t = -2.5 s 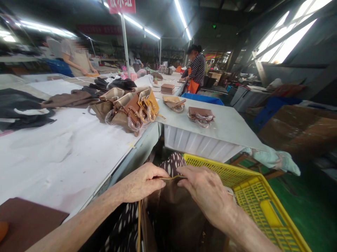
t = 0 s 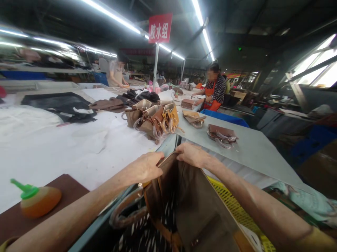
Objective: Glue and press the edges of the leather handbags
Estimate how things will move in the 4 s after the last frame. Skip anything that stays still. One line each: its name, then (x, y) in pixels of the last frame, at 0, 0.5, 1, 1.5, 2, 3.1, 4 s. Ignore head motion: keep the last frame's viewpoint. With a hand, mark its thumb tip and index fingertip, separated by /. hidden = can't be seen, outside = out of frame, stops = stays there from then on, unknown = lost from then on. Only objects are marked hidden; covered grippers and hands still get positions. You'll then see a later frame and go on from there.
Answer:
tan and olive leather handbag: (176, 203) (183, 225) (179, 246) (181, 249) (180, 249) (181, 247) (183, 245)
left hand: (160, 173)/(164, 168) (173, 188)/(176, 186) (187, 215)/(179, 214) (184, 219)/(176, 216) (177, 227)/(174, 216) (181, 206)/(167, 213) (174, 202)/(171, 209)
right hand: (181, 159)/(179, 162) (201, 195)/(202, 203) (200, 219)/(210, 228) (197, 219)/(210, 229) (192, 213)/(194, 222) (186, 211)/(194, 224) (183, 208)/(190, 223)

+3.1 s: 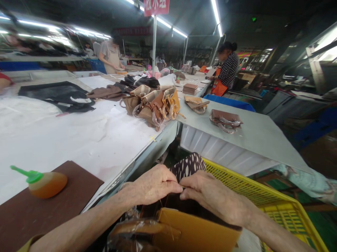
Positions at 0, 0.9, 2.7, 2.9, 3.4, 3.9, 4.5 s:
tan and olive leather handbag: (179, 225) (181, 224) (170, 201) (174, 202) (179, 202) (182, 194) (183, 198)
left hand: (180, 189)/(165, 195) (172, 186)/(170, 192) (142, 173)/(151, 172) (145, 174)/(157, 171) (148, 180)/(170, 162) (168, 176)/(174, 168) (162, 170)/(164, 172)

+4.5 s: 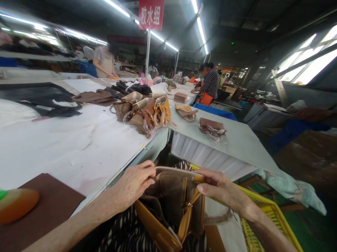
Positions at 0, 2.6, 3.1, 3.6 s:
tan and olive leather handbag: (173, 209) (73, 189) (61, 190) (24, 214)
left hand: (152, 180)/(154, 182) (70, 211)/(78, 205) (81, 198)/(63, 207) outside
right hand: (200, 188)/(192, 179) (86, 220)/(108, 174) (59, 215)/(62, 200) (64, 205)/(60, 195)

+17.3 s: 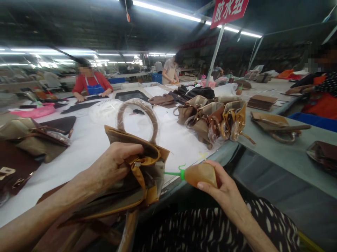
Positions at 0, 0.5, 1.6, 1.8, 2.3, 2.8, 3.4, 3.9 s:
tan and olive leather handbag: (129, 185) (136, 176) (94, 195) (94, 196) (94, 197) (92, 199) (91, 208) (92, 208)
amber glue bottle with green nozzle: (200, 175) (193, 163) (160, 167) (156, 166) (155, 169) (154, 166) (157, 176) (156, 181)
left hand: (134, 162)/(151, 162) (131, 166)/(142, 164) (87, 179)/(105, 174) (85, 181)/(102, 176) (86, 182)/(103, 176) (87, 186)/(107, 177) (86, 195)/(104, 188) (86, 196)/(108, 184)
right hand: (199, 182)/(204, 165) (192, 167)/(198, 155) (158, 170)/(164, 156) (154, 169)/(161, 155) (153, 174)/(159, 159) (153, 171)/(158, 157) (155, 177)/(160, 167) (156, 181)/(159, 174)

